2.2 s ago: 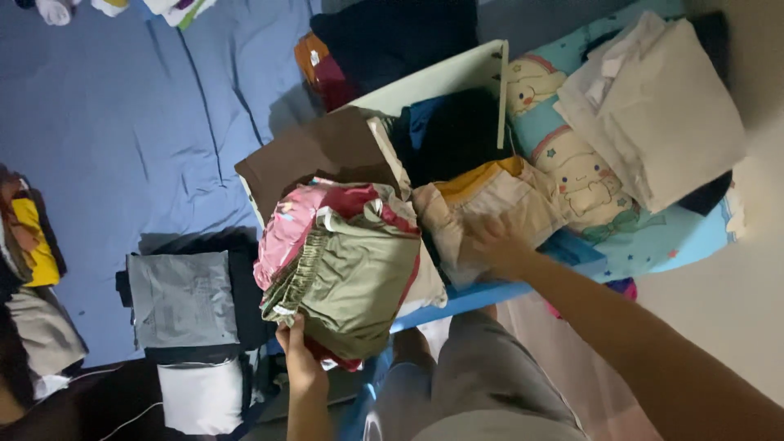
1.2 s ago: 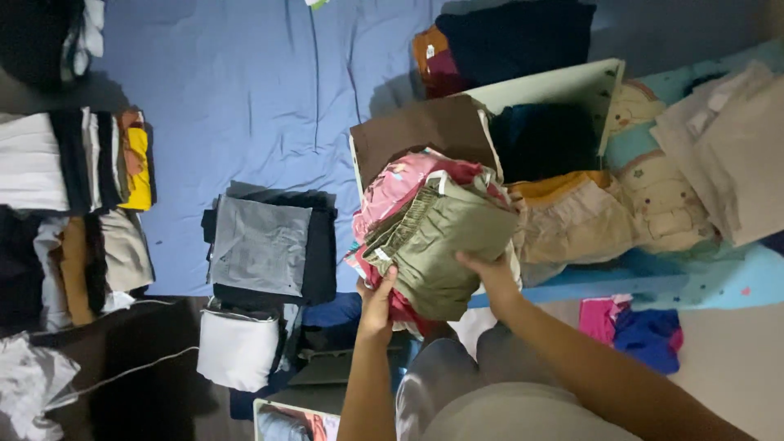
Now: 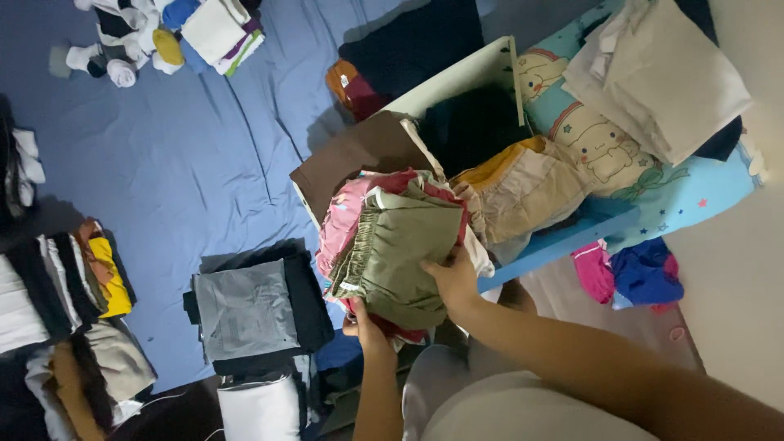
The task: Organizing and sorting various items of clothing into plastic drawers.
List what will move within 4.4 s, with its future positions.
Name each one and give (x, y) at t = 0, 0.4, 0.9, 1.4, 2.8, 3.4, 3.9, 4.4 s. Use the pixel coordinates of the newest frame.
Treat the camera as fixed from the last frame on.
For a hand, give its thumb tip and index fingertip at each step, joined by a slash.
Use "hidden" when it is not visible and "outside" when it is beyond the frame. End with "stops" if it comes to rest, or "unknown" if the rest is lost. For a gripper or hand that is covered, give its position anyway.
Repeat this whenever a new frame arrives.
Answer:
olive green shorts: (398, 255) (382, 258) (501, 176) (490, 191) stops
red polo shirt: (410, 186) (443, 235) (377, 262) (375, 263) (372, 104) (434, 110) (443, 137) (443, 137)
pink printed garment: (341, 223) (333, 224) (317, 232) (315, 229) (368, 241) (360, 239) (387, 223) (403, 220)
black garment: hidden hidden hidden hidden (380, 291) (385, 296) (405, 284) (408, 286)
left hand: (356, 302)/(350, 309) (345, 310)/(357, 304) (326, 315)/(339, 298) (337, 299)/(338, 291) (319, 293)/(339, 280) (318, 293)/(324, 289) (359, 294)/(341, 281) (370, 313)/(350, 287)
right hand: (423, 262)/(448, 245) (390, 267)/(385, 246) (516, 182)/(502, 169) (501, 220)/(512, 209) (447, 101)/(409, 100) (476, 135)/(471, 130) (450, 213)/(474, 207) (435, 234)/(433, 229)

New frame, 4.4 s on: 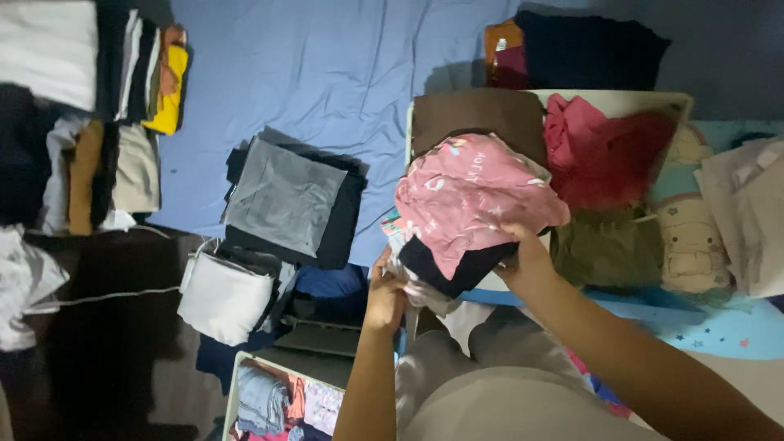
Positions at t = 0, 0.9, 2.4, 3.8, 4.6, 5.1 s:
pink printed garment: (478, 202) (680, 142) (533, 177) (533, 177) (533, 177) (525, 253)
black garment: (453, 267) (645, 240) hidden hidden hidden (543, 255)
pastel floral shorts: (394, 233) (467, 210) (449, 223) (533, 241) (533, 216) (511, 213)
left hand: (405, 281)/(389, 250) (411, 263)/(368, 255) (419, 275)/(407, 267) (490, 272)/(487, 260) (566, 263)/(552, 216) (502, 261)/(505, 245)
right hand: (503, 227)/(495, 222) (693, 206)/(702, 171) (492, 217)/(523, 178) (571, 274)/(584, 234) (569, 239)/(575, 219) (567, 251)/(563, 237)

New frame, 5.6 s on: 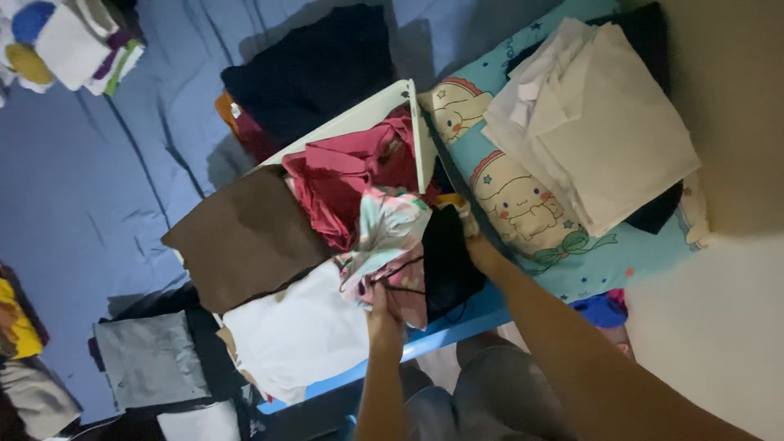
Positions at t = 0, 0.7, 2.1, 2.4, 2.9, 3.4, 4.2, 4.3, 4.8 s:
pink printed garment: (402, 284) (394, 281) (395, 265) (405, 199) hidden hidden hidden hidden hidden
black garment: (450, 260) (443, 248) (478, 246) (629, 170) (510, 128) (400, 131) (379, 139) (378, 145) (386, 168)
pastel floral shorts: (386, 233) (380, 230) (343, 238) (449, 229) (438, 258) stops
left hand: (380, 288)/(387, 282) (372, 282)/(379, 280) (365, 299)/(343, 276) (489, 314)/(463, 272) (451, 270)/(442, 256) (406, 267)/(398, 254) (390, 190)/(356, 148) (390, 191)/(357, 152) (389, 247)/(379, 221)
right hand: (438, 228)/(440, 218) (442, 276)/(472, 235) (503, 261)/(526, 216) (643, 201)/(668, 145) (531, 163)/(530, 109) (443, 152)/(469, 109) (398, 195)/(388, 128) (399, 198)/(391, 130) (415, 247)/(406, 205)

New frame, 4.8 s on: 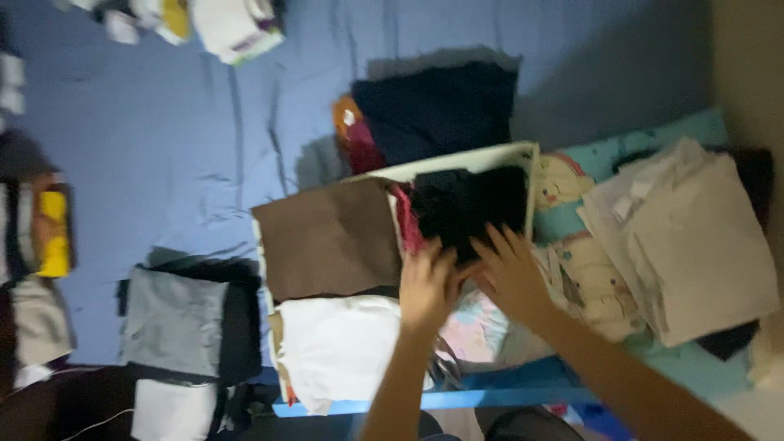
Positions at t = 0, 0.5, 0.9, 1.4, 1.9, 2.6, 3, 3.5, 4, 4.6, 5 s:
pastel floral shorts: (484, 321) (484, 321) (481, 287) (467, 276) (460, 273) (451, 426) stops
plastic drawer with blue front: (407, 284) (407, 284) (407, 284) (407, 284) (407, 284) (407, 284) (407, 284) (407, 284) (395, 342) (396, 372) (396, 372)
left hand: (449, 273)/(446, 246) (394, 321)/(360, 289) (393, 343)/(367, 303) (403, 341)/(363, 299) (398, 339)/(361, 302) (336, 409)/(322, 382) outside outside (275, 403)/(274, 388) (377, 374)/(348, 345) (391, 379)/(366, 351)
right hand: (472, 278)/(474, 236) (496, 333)/(482, 305) (523, 278)/(541, 256) (485, 271)/(501, 244) (481, 276)/(512, 263) (479, 294)/(517, 256) (413, 388)/(415, 358) (466, 358)/(486, 332) (510, 306)/(517, 291) (479, 316)/(492, 296) (440, 334)/(449, 314)

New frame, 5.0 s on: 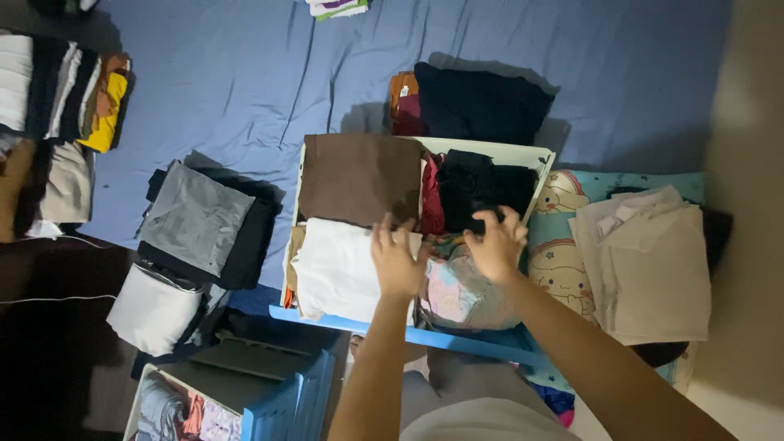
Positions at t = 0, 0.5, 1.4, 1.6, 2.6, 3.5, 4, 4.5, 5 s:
plastic drawer with blue front: (423, 236) (423, 236) (423, 236) (423, 236) (423, 236) (423, 236) (423, 236) (427, 255) (428, 243)
left hand: (428, 245)/(412, 219) (360, 257)/(339, 239) (308, 310)/(295, 296) (300, 317)/(292, 305) (241, 409)/(236, 401) (251, 376)/(249, 365) (257, 368)/(258, 356) (301, 313)/(303, 306) (305, 286)/(284, 288)
right hand: (466, 234)/(476, 216) (421, 239)/(427, 226) (355, 291)/(355, 276) (349, 295)/(349, 281) (276, 373)/(271, 358) (341, 320)/(336, 299) (363, 317)/(362, 295) (497, 264)/(517, 256) (525, 228)/(542, 229)

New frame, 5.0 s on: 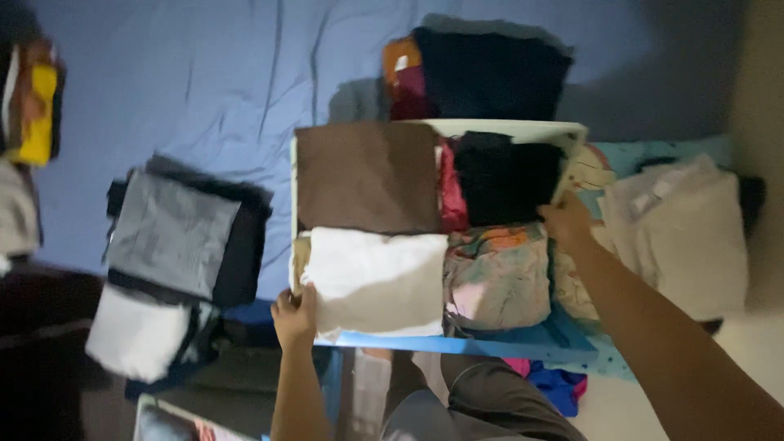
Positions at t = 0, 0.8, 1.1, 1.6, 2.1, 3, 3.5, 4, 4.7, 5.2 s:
plastic drawer with blue front: (441, 233) (448, 278) (389, 336) outside outside outside outside outside outside outside
left hand: (313, 287)/(289, 290) (307, 366)/(306, 385) outside outside outside outside outside outside outside outside
right hand: (537, 206)/(553, 206) (597, 205)/(593, 194) (523, 202)/(511, 186) (267, 333)/(246, 328) (194, 419)/(183, 418) outside outside outside outside outside

